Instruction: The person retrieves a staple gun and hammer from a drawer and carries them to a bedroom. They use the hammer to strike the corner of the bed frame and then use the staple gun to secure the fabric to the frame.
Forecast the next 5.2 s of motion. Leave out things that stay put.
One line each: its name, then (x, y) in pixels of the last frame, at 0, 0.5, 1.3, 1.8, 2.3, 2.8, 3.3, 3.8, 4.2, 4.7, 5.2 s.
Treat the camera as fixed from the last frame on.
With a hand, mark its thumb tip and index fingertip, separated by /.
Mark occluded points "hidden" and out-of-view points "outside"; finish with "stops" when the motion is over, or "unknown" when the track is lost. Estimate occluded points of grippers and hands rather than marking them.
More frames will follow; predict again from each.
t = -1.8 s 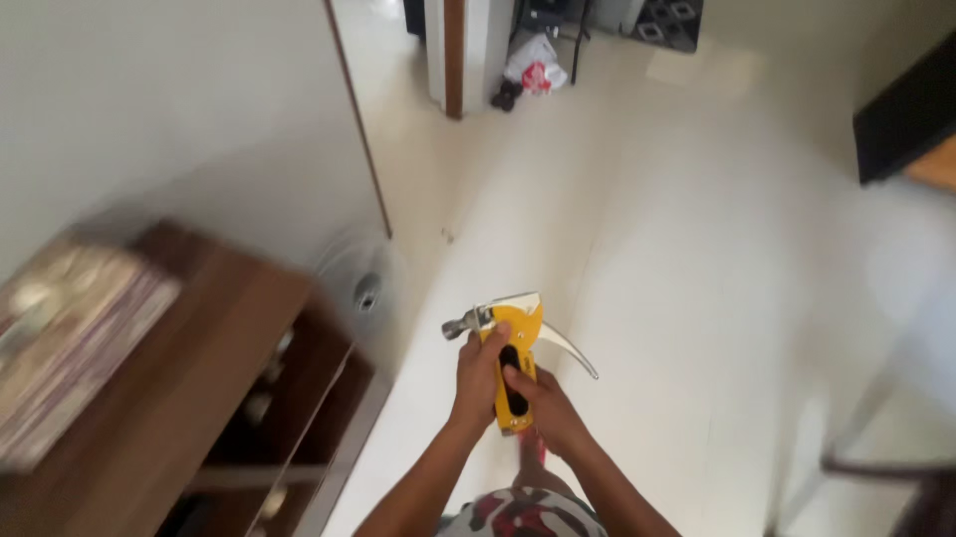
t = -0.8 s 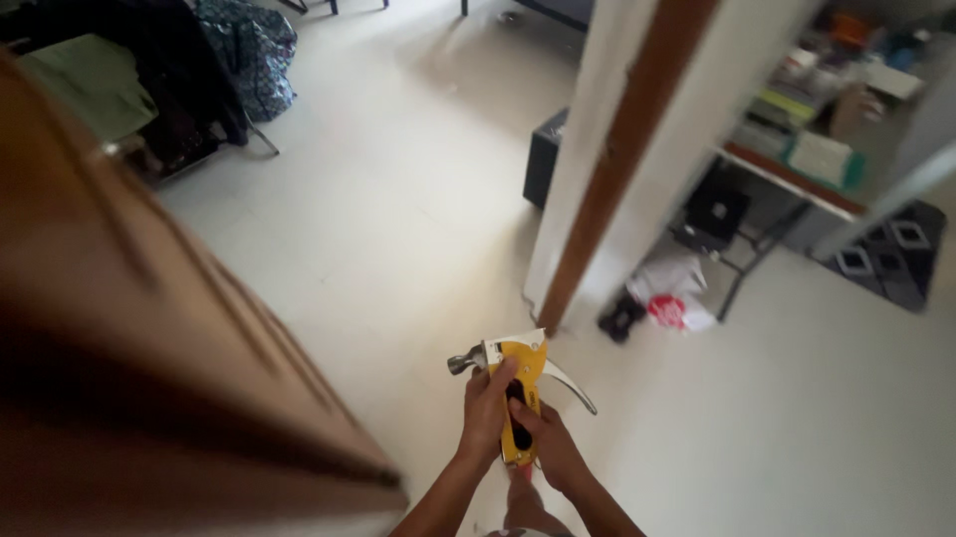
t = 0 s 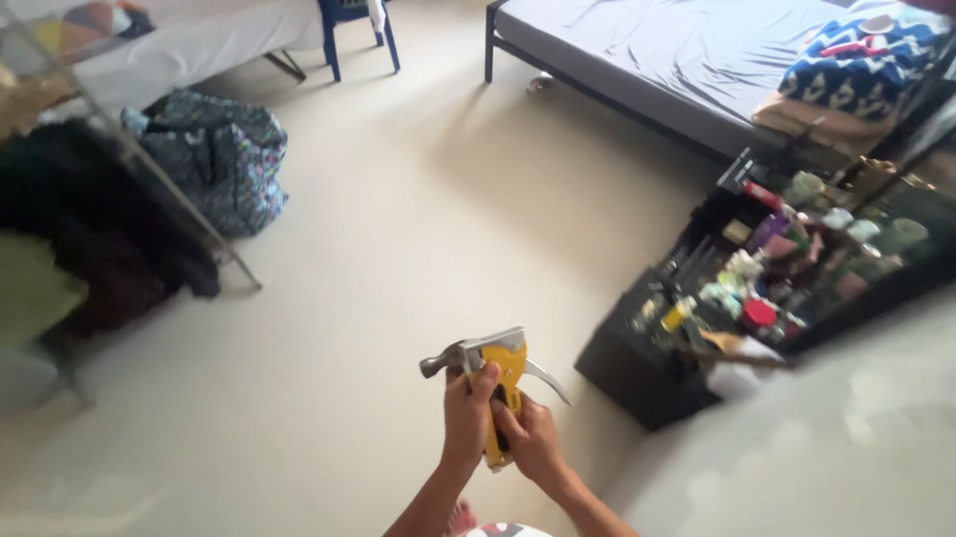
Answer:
yellow staple gun: (502, 388) (509, 106) outside outside outside outside outside outside outside stops
claw hammer with black and red handle: (466, 388) (466, 110) outside outside outside outside outside outside outside outside outside
left hand: (489, 369)/(498, 371) (457, 90)/(481, 100) outside outside outside outside outside outside outside outside outside
right hand: (497, 405)/(495, 407) (507, 127)/(503, 132) outside outside outside outside outside outside outside outside outside

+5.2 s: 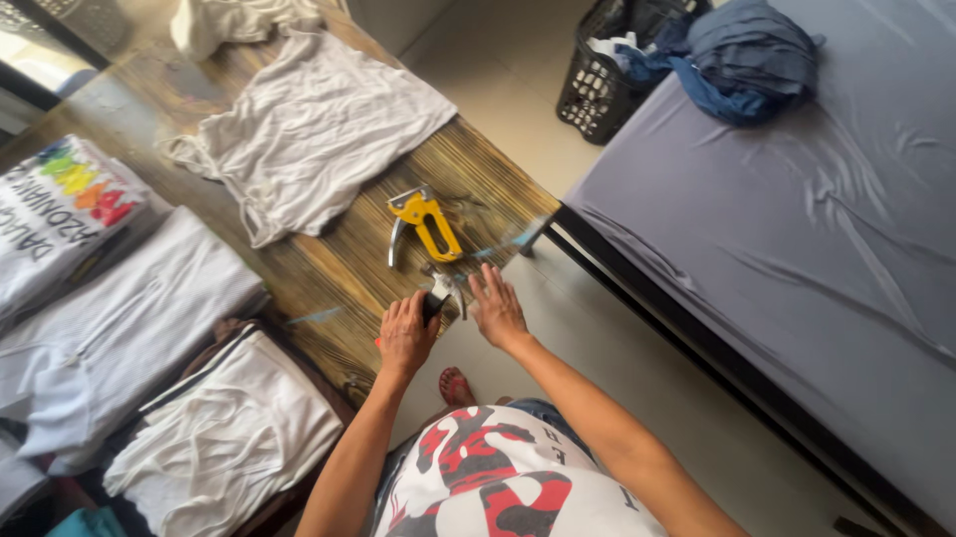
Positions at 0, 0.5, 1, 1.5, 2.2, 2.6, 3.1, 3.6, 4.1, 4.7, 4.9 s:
left hand: (438, 313)/(425, 291) (432, 318)/(420, 298) (546, 335)/(525, 297) (659, 386)/(659, 342) outside outside outside outside outside outside outside
right hand: (472, 308)/(474, 273) (511, 332)/(515, 296) (580, 341)/(600, 309) (688, 419)/(725, 412) outside outside outside outside outside outside outside

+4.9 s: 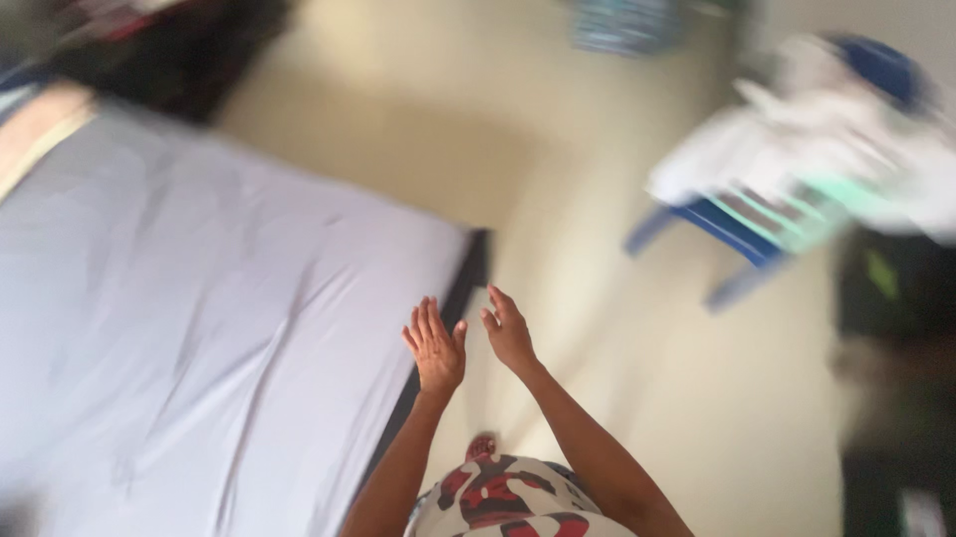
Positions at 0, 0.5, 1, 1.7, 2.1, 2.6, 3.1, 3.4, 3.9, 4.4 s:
left hand: (464, 322)/(431, 299) (367, 497)/(321, 519) outside outside outside outside outside outside outside outside
right hand: (482, 310)/(490, 285) (361, 476)/(343, 452) outside outside outside outside outside outside outside outside

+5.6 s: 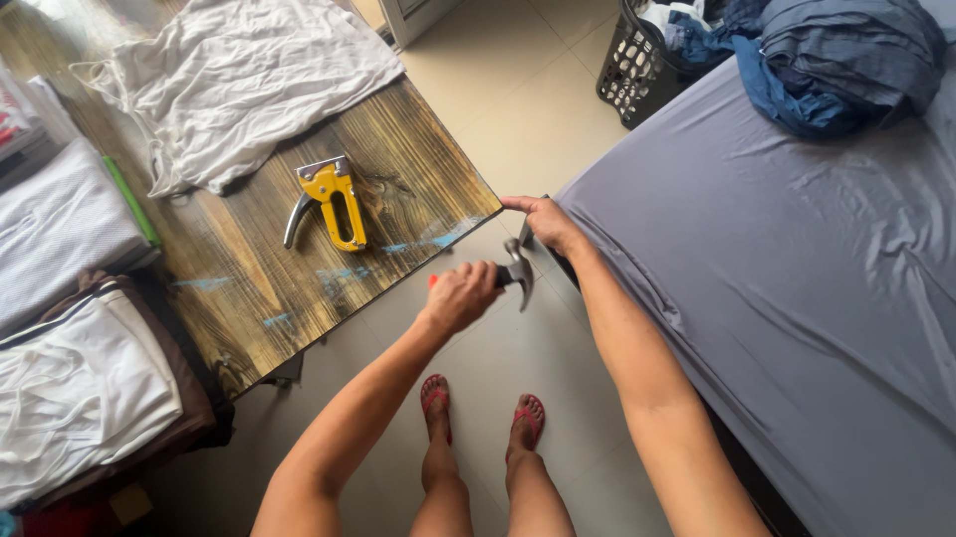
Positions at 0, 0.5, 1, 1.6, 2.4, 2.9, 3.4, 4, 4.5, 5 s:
claw hammer with black and red handle: (484, 277) (493, 280) (481, 265) (500, 268) (481, 265) (470, 281) (490, 294) (564, 257) (562, 218) (560, 200)
left hand: (500, 289)/(481, 267) (509, 293)/(491, 274) (503, 275)/(487, 262) (515, 286)/(498, 266) (505, 278)/(486, 263) (489, 287)/(470, 271) (498, 301)/(483, 290) (525, 240)/(499, 206) (500, 213)/(468, 189) (490, 217)/(469, 189)
right hand: (533, 227)/(500, 202) (542, 171)/(502, 203) (551, 170)/(502, 203) unknown

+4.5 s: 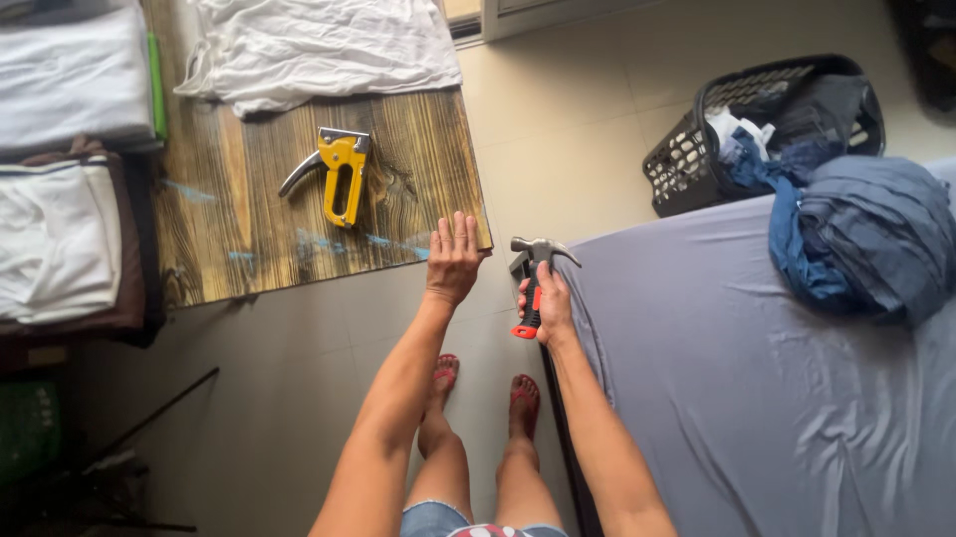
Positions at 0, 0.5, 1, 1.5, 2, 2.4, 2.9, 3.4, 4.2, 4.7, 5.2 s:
yellow staple gun: (342, 175) (342, 175) (342, 175) (342, 175) (342, 175) (342, 175) (342, 175) (342, 175) (342, 175) (365, 161) (535, 230)
claw hammer with black and red handle: (535, 286) (541, 268) (532, 274) (539, 267) (530, 267) (536, 268) (531, 288) (515, 313) (313, 339) (266, 306) (430, 336)
left hand: (487, 252)/(467, 217) (476, 251)/(467, 219) (475, 250)/(467, 218) (478, 251)/(468, 219) (479, 254)/(469, 220) (477, 251)/(468, 218) (475, 250)/(468, 218) (489, 294)/(480, 281) (313, 325)/(334, 343) (274, 305)/(285, 319) (439, 349)/(426, 337)
right hand: (544, 263)/(530, 268) (549, 240)/(535, 247) (536, 247)/(519, 255) (549, 243)/(531, 250) (537, 236)/(520, 248) (538, 241)/(522, 252) (535, 260)/(518, 270) (521, 291)/(510, 293) (344, 203)/(356, 197) (354, 187)/(402, 140) (526, 254)/(530, 225)

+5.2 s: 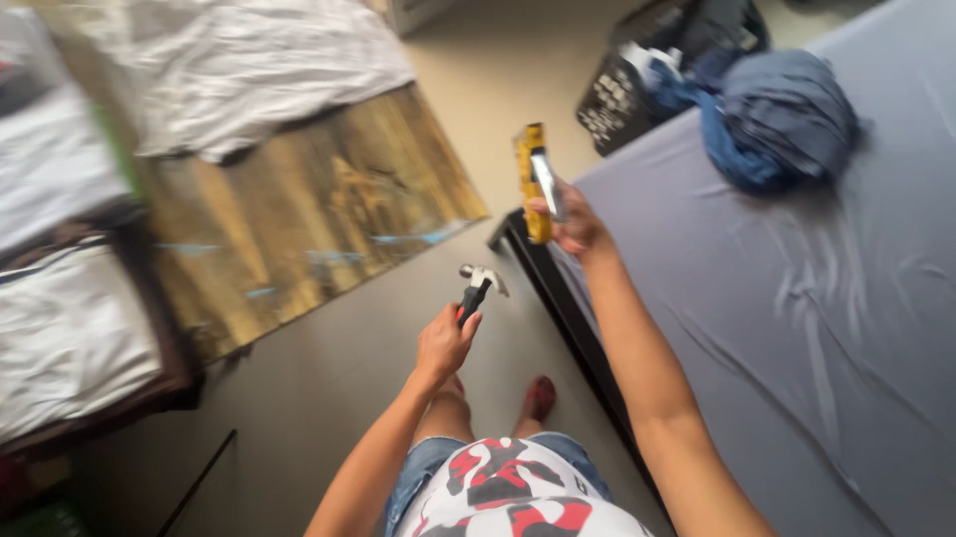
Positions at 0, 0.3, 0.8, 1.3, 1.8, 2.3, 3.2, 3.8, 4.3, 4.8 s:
yellow staple gun: (535, 182) (680, 266) (702, 334) (679, 321) (596, 288) (556, 257) (529, 230) (526, 230) stops
claw hammer with black and red handle: (468, 306) (565, 301) (616, 298) stops
left hand: (478, 315)/(461, 310) (576, 308)/(557, 302) (623, 308)/(610, 298) (639, 300)/(650, 315) (581, 281)/(582, 276) (534, 247)/(539, 251) (509, 225)/(509, 231) (506, 225)/(506, 231) stops
right hand: (536, 204)/(528, 180) (676, 288)/(662, 267) (699, 347)/(687, 329) (681, 337)/(671, 317) (615, 300)/(592, 285) (605, 227)/(565, 254) (545, 199)/(520, 233) (536, 214)/(520, 235) (529, 220)/(519, 237) (521, 230)/(517, 240)

